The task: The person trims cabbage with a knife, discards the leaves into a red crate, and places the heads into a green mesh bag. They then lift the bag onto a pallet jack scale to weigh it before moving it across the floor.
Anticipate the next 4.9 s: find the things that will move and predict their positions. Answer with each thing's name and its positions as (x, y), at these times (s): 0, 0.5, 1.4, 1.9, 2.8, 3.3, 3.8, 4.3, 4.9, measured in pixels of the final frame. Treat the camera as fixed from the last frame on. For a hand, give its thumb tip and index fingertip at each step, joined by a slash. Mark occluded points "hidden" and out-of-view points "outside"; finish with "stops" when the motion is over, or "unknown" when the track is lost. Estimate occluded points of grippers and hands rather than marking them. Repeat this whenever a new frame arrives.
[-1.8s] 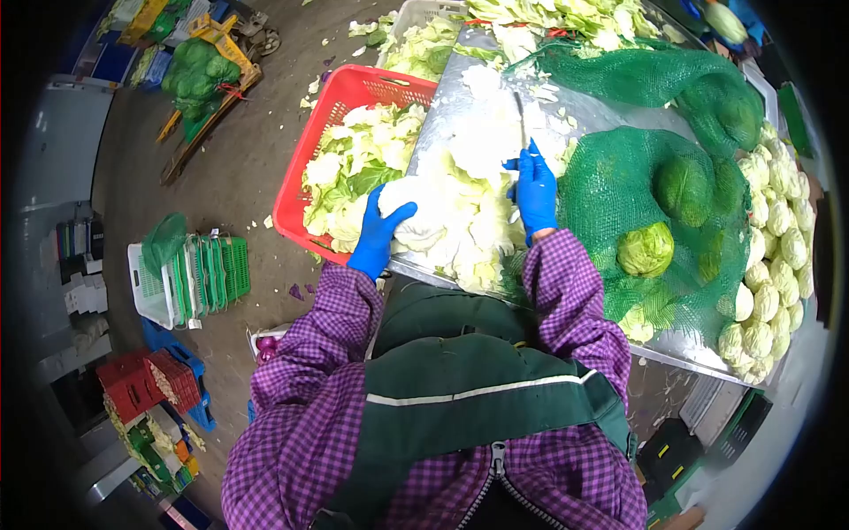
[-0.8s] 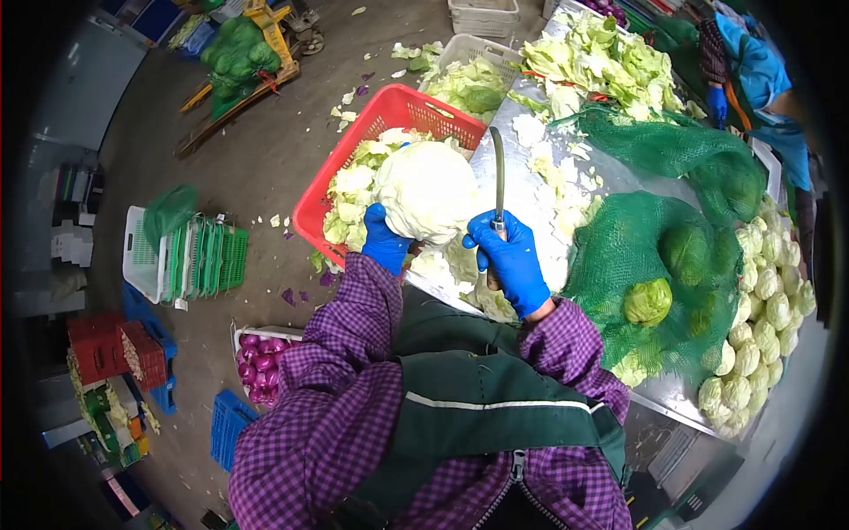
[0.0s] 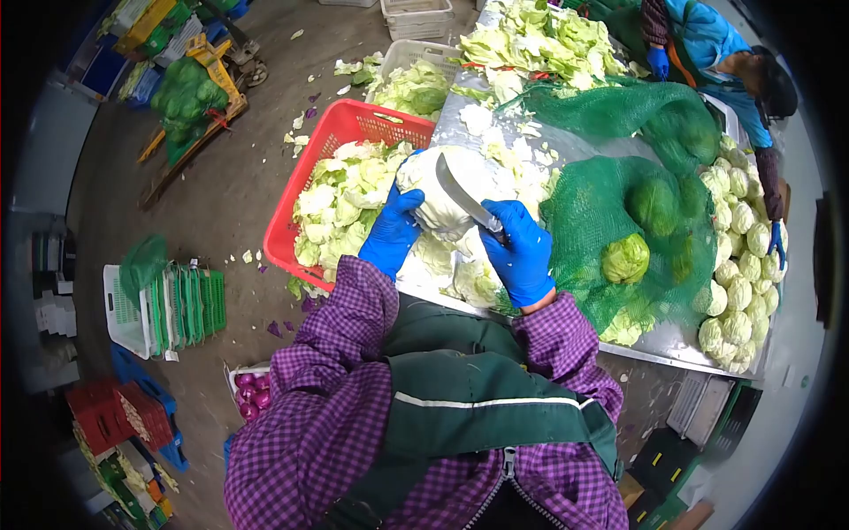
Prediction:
curved knife: (475, 209) (551, 219) (699, 333) (741, 291) (654, 194) (656, 207) (675, 251) (569, 240) (498, 220)
pale white cabbage: (444, 192) (433, 197) (700, 292) (729, 282) (724, 272) stops
large light green cabbage: (653, 205) (653, 205) (653, 205) (653, 205) (643, 170) (633, 189) (637, 212) (489, 245) (465, 217)
green mesh bag: (624, 238) (624, 238) (624, 238) (651, 248) (619, 216) stops
left hand: (418, 193)/(422, 162) (376, 204)/(411, 172) (675, 267)/(670, 247) (667, 278)/(672, 263) (661, 171)/(633, 146) (630, 156)/(630, 167) (620, 200)/(621, 182) (480, 226)/(481, 209) (473, 230)/(450, 181)
right hand: (479, 230)/(487, 204) (527, 224)/(529, 223) (712, 324)/(704, 318) (731, 284)/(739, 290) (651, 201)/(652, 189) (649, 217)/(652, 201) (665, 263)/(664, 234) (563, 267)/(565, 235) (498, 243)/(506, 220)

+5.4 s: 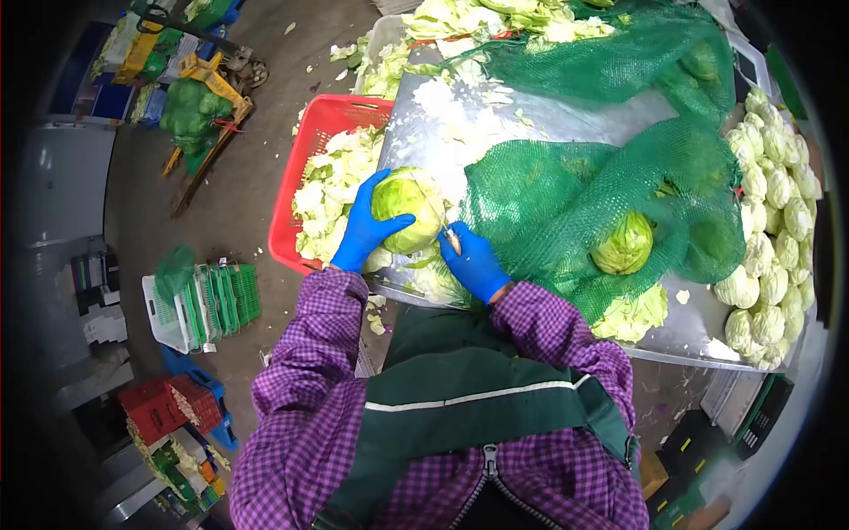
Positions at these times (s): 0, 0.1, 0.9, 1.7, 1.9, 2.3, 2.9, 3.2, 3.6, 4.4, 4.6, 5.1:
curved knife: (440, 223) (441, 217) (447, 214) (409, 173) (413, 172) (408, 157) (380, 149) (432, 143) (384, 194) (382, 184) (369, 151) (429, 154)
large light green cabbage: (403, 211) (403, 210) (403, 200) (384, 214) (377, 220) (365, 191) (367, 187) (373, 193) (362, 205) (361, 192) (364, 191) (359, 184)
right hand: (442, 239)/(448, 232) (443, 236)/(448, 231) (450, 222)/(456, 217) (394, 180)/(410, 183) (399, 189)/(420, 193) (403, 150)/(410, 164) (399, 159)/(394, 140) (432, 157)/(436, 155) (399, 196)/(390, 159) (388, 185)/(378, 146) (379, 161)/(376, 136) (436, 173)/(448, 146)

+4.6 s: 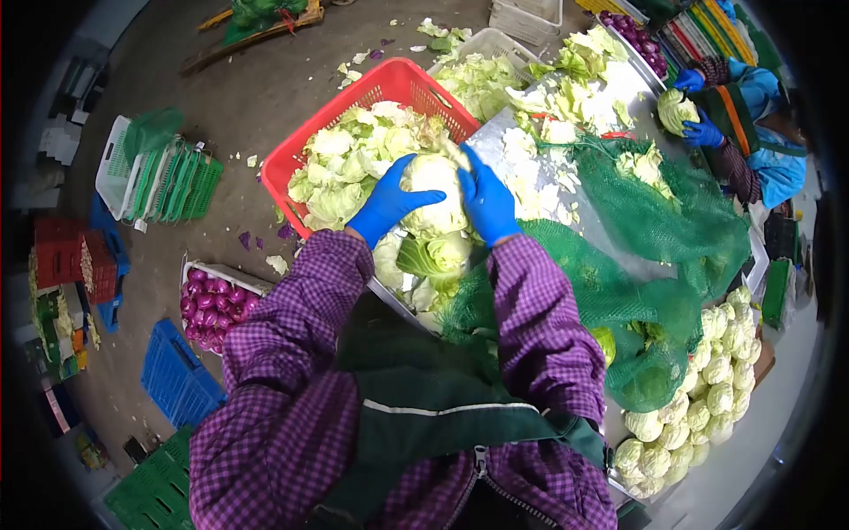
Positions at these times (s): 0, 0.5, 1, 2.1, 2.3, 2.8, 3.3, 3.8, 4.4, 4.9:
curved knife: (456, 159) (498, 195) (490, 165) (519, 161) (518, 174) (524, 185) (495, 184) (419, 152) (485, 166) (462, 230)
large light green cabbage: (434, 193) (436, 185) (455, 187) (464, 204) (444, 201) (437, 198) (422, 190) (339, 177) (375, 193) (428, 208)
left hand: (440, 202)/(418, 159) (436, 199)/(402, 153) (459, 224)/(437, 156) (465, 236)/(442, 168) (447, 234)/(421, 167) (440, 225)/(413, 164) (429, 212)/(398, 152) (328, 180)/(317, 161) (379, 204)/(350, 161) (432, 235)/(394, 167)
right hand: (462, 175)/(470, 150) (496, 216)/(516, 199) (483, 182)/(496, 160) (515, 180)/(530, 172) (513, 186)/(532, 180) (497, 204)/(505, 195) (472, 212)/(482, 202) (384, 177)/(423, 132) (459, 189)/(472, 176) (457, 242)/(463, 221)

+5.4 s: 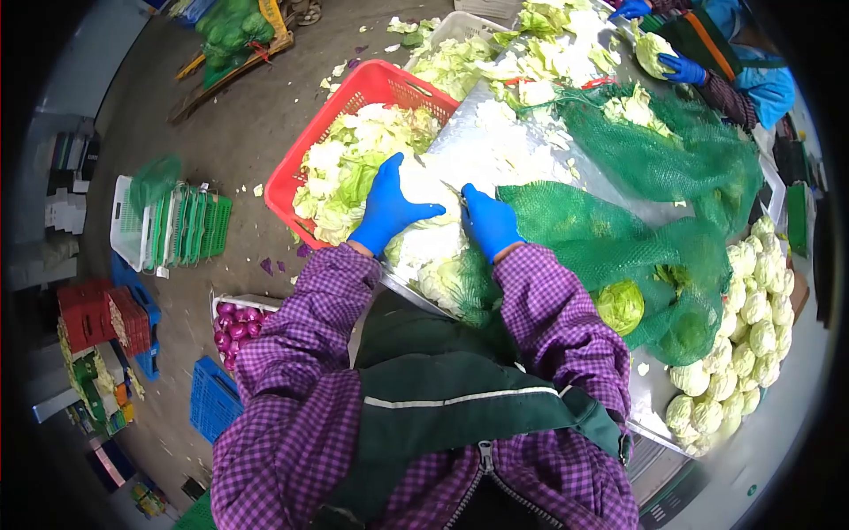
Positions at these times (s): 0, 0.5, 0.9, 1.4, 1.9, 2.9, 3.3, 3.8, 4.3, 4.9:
curved knife: (458, 196) (475, 144) (452, 172) (451, 191) (450, 139) (474, 155) (484, 152) (457, 186) (475, 155) (480, 181)
large light green cabbage: (424, 192) (432, 208) (406, 190) (414, 198) (424, 189) (426, 209) (414, 199) (424, 196) (441, 186) (408, 184)
left hand: (438, 210)/(398, 154) (426, 238)/(413, 167) (415, 203)/(373, 167) (421, 208)/(388, 164) (429, 211)/(401, 157) (423, 228)/(400, 182) (413, 227)/(407, 160) (426, 202)/(403, 185) (440, 198)/(405, 172) (417, 197)/(378, 180)
right hand: (463, 207)/(467, 199) (468, 169)/(472, 163) (431, 207)/(443, 181) (449, 208)/(455, 171) (455, 162)/(458, 139) (478, 166)/(485, 158) (476, 172)/(483, 160) (461, 209)/(469, 181) (475, 179)/(483, 158) (480, 197)/(492, 177)

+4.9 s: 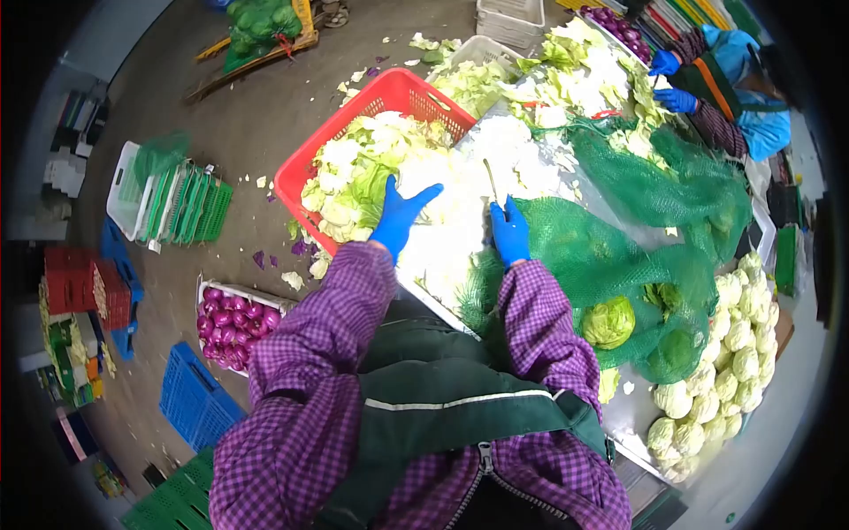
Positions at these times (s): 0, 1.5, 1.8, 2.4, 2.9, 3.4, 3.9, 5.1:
curved knife: (494, 189) (472, 148) (396, 124) (396, 122) (367, 182) (463, 168) (389, 137) (440, 160)
large light green cabbage: (428, 183) (404, 204) (365, 182) (324, 190) (335, 178) (338, 175) (352, 178) (340, 166)
left hand: (437, 194)/(399, 176) (418, 227)/(385, 173) (383, 211)/(333, 152) (307, 202)/(285, 177) (306, 176)/(312, 164) (289, 180)/(319, 158) (325, 186)/(323, 156) (303, 171)/(335, 154)
right hand: (493, 203)/(504, 188) (456, 161)/(457, 166) (392, 148)/(401, 144) (381, 149)/(388, 145) (343, 205)/(360, 166) (435, 184)/(431, 173) (373, 177)/(386, 160) (417, 184)/(423, 161)

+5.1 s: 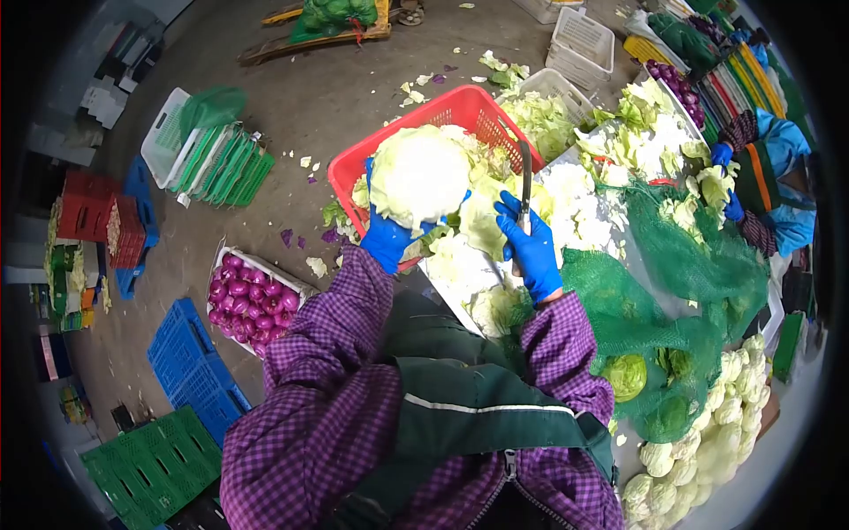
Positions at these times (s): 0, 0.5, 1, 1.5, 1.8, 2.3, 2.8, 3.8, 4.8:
curved knife: (525, 201) (530, 163) (545, 198) (524, 205) (546, 218) (645, 341) (626, 471) (668, 452) (636, 393)
large light green cabbage: (419, 178) (447, 225) (438, 221) (452, 189) (471, 181) (597, 258) (702, 434) (698, 435) hidden
small green cabbage: (624, 376) (624, 376) (624, 376) (624, 376) (624, 376) (624, 376) (624, 376) (624, 376) (577, 291)
green mesh bag: (626, 334) (626, 334) (626, 334) (626, 334) (626, 334) (626, 334) (626, 334) (643, 368) (659, 400)
left hand: (388, 175)/(421, 165) (411, 178)/(449, 190) (404, 176)/(441, 183) (396, 166)/(451, 173) (428, 172)/(469, 174) (597, 257)/(601, 249) (704, 447)/(711, 427) (648, 359)/(649, 348) (557, 277)/(579, 271)
right hand: (501, 220)/(507, 197) (496, 198)/(495, 191) (520, 235)/(518, 221) (497, 213)/(500, 198) (518, 215)/(516, 211) (636, 337)/(638, 326) (627, 465)/(627, 456) (665, 444)/(671, 447) (626, 396)/(646, 376)

